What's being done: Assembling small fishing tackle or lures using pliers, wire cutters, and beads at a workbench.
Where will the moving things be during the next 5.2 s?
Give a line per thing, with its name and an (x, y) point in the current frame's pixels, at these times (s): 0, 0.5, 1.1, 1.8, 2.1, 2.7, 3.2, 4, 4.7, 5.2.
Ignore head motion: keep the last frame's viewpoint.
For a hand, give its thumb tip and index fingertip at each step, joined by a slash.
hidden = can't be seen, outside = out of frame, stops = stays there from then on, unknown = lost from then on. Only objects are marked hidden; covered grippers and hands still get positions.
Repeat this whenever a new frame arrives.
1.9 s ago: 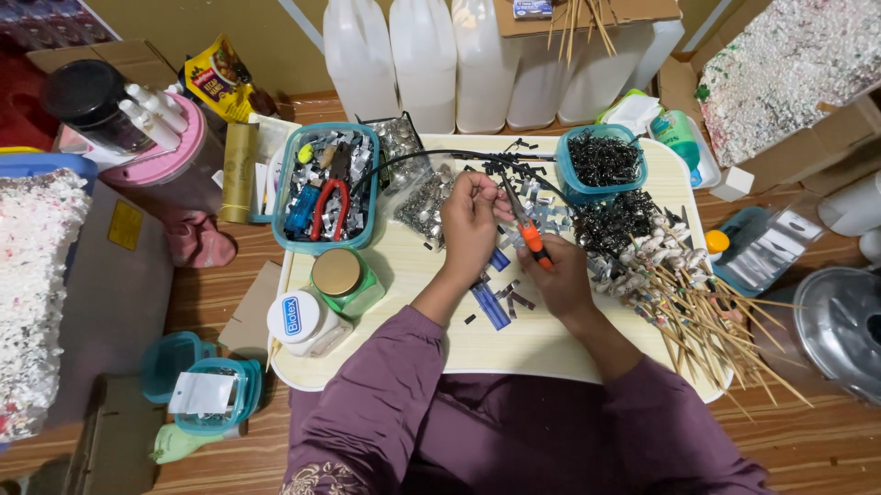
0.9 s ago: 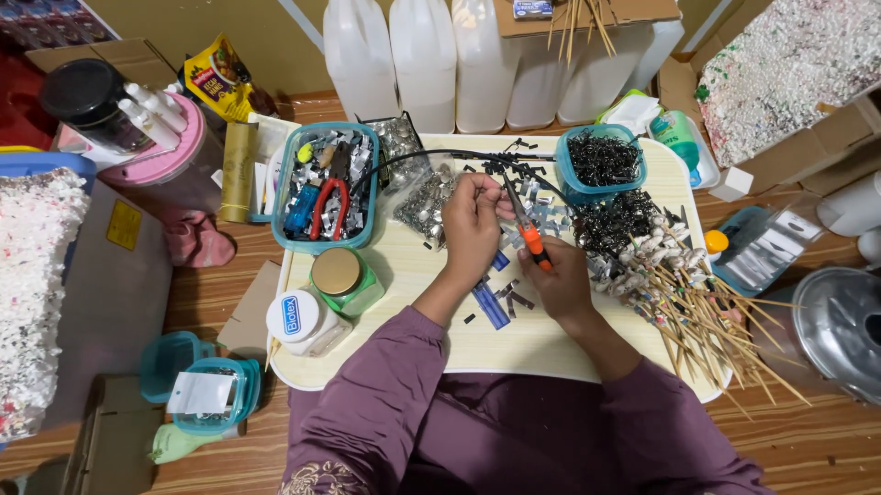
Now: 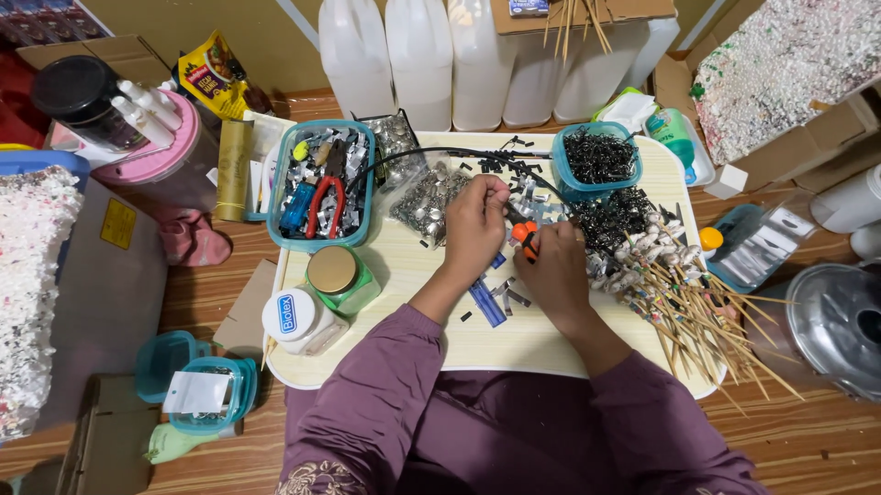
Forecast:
orange-handled pliers: (524, 235) (566, 264) stops
left hand: (508, 190)/(508, 195) (533, 201)/(530, 202) (569, 192)/(568, 188) (464, 238)/(471, 231) (461, 244)/(468, 239) (452, 226)/(461, 219) (454, 229)/(463, 228) (479, 229)/(481, 220) (480, 218)/(481, 216) (478, 213)/(479, 210)
right hand: (521, 253)/(537, 252) (589, 212)/(589, 205) (629, 198)/(622, 187) (494, 237)/(489, 235) (488, 253)/(486, 242) (477, 253)/(473, 248) (485, 253)/(486, 247) (496, 226)/(488, 219) (487, 225)/(488, 208) (493, 220)/(490, 199)

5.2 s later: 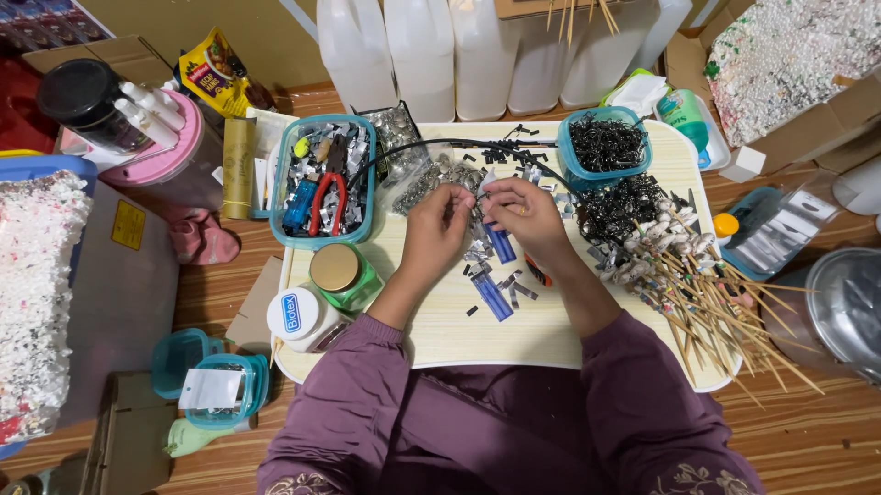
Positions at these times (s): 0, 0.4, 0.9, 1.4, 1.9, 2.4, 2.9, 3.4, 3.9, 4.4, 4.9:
small metal tackle piece: (479, 198) (485, 201) (485, 201) (484, 199) (485, 197) (491, 201) (532, 193) (558, 186) stops
left hand: (471, 203)/(472, 201) (480, 211)/(477, 193) (476, 207)/(475, 194) (477, 213)/(478, 192) (480, 209)/(478, 197) (481, 208)/(483, 203) (518, 195)/(520, 190) (550, 196)/(550, 189) stops
right hand: (487, 210)/(484, 188) (496, 200)/(493, 189) (496, 206)/(494, 193) (495, 203)/(499, 199) (493, 201)/(497, 197) (505, 199)/(500, 193) (568, 190)/(567, 185) (569, 211)/(565, 200) (576, 204)/(579, 211) (570, 209)/(566, 193) (565, 206)/(562, 191)

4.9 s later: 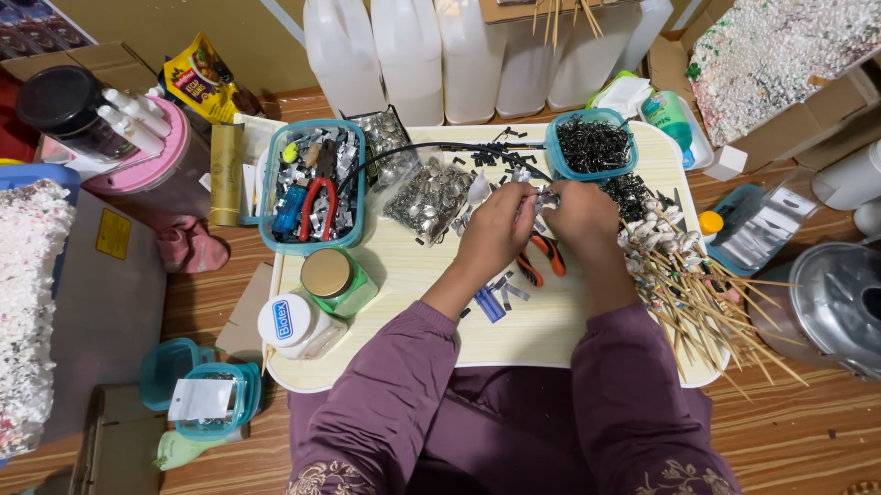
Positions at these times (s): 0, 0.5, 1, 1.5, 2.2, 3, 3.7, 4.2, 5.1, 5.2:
small metal tackle piece: (541, 194) (540, 193) (541, 193) (540, 192) (542, 196) (524, 180) (524, 182) (514, 170) (523, 172) (524, 172)
left hand: (535, 201)/(534, 193) (532, 199)/(532, 191) (532, 199)/(531, 192) (531, 197)/(531, 189) (533, 196)/(532, 189) (508, 180)/(509, 175) (508, 178)/(507, 170) (504, 175)/(505, 165) (514, 182)/(517, 172) (515, 183)/(517, 172)
right hand: (550, 210)/(547, 195) (538, 214)/(544, 200) (535, 208)/(547, 200) (541, 210)/(545, 195) (543, 205)/(546, 195) (535, 197)/(535, 195) (537, 202)/(532, 186) (551, 177)/(547, 166) (557, 179)/(552, 169) (556, 186)/(551, 177)

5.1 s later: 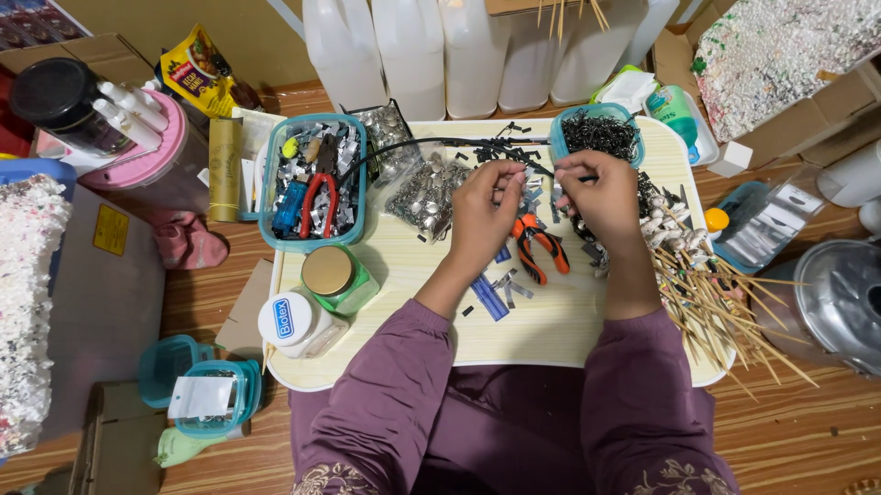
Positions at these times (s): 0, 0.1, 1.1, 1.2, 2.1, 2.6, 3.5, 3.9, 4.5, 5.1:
small metal tackle piece: (526, 168) (526, 168) (547, 183) (552, 189) (545, 191) (541, 187) (536, 178) stops
left hand: (516, 178)/(519, 167) (517, 178)/(520, 167) (540, 193)/(542, 186) (544, 199)/(548, 191) (538, 198)/(540, 195) (536, 195)/(537, 189) (526, 186)/(531, 181) (522, 182)/(524, 178) stops
right hand: (560, 175)/(555, 165) (558, 182)/(553, 173) (577, 212)/(570, 209) (573, 214)/(566, 208) (563, 217)/(556, 208) (555, 219)/(554, 206) (557, 195)/(550, 193) (563, 187)/(563, 186) (554, 192)/(556, 188) (556, 200)/(551, 187)

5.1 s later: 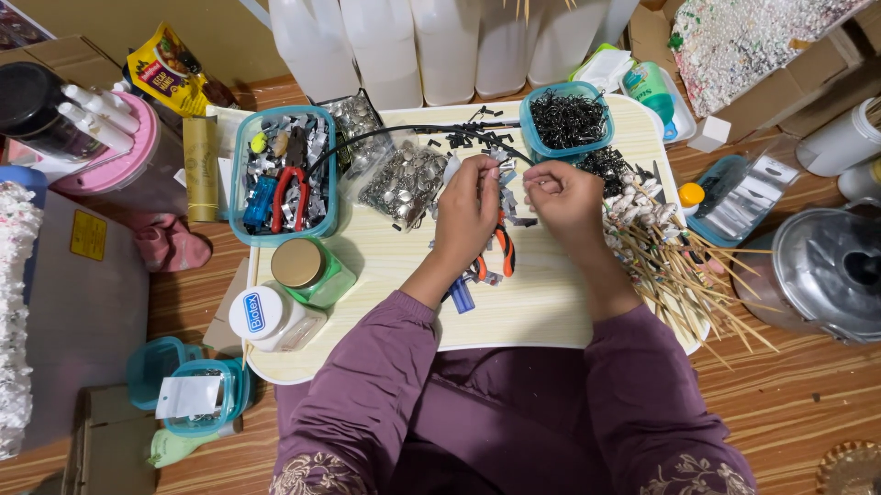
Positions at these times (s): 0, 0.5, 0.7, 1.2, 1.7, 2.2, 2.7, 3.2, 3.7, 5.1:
right hand: (532, 187)/(527, 175) (527, 200)/(509, 194) (519, 203)/(516, 199) (526, 201)/(513, 195) (528, 199)/(523, 195) (520, 202)/(511, 192) (516, 199)/(507, 190) (508, 196)/(512, 198) (508, 200)/(519, 202) (521, 179)/(519, 175)

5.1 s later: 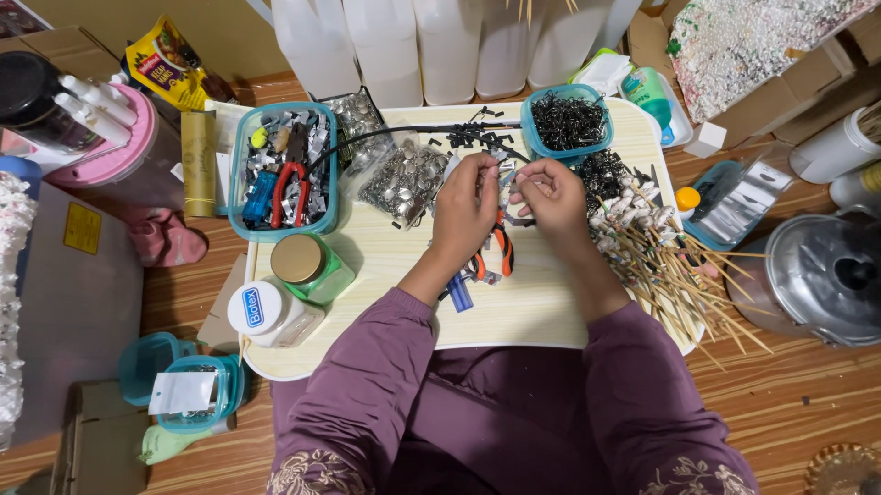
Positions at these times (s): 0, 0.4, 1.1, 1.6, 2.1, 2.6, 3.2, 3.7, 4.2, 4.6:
right hand: (519, 179)/(518, 175) (525, 179)/(521, 171) (521, 195)/(515, 178) (518, 206)/(517, 201) (506, 220)/(510, 214) (503, 223)/(503, 216) (517, 205)/(521, 203) (525, 205)/(521, 194) (516, 214)/(521, 193) (527, 212)/(524, 199)

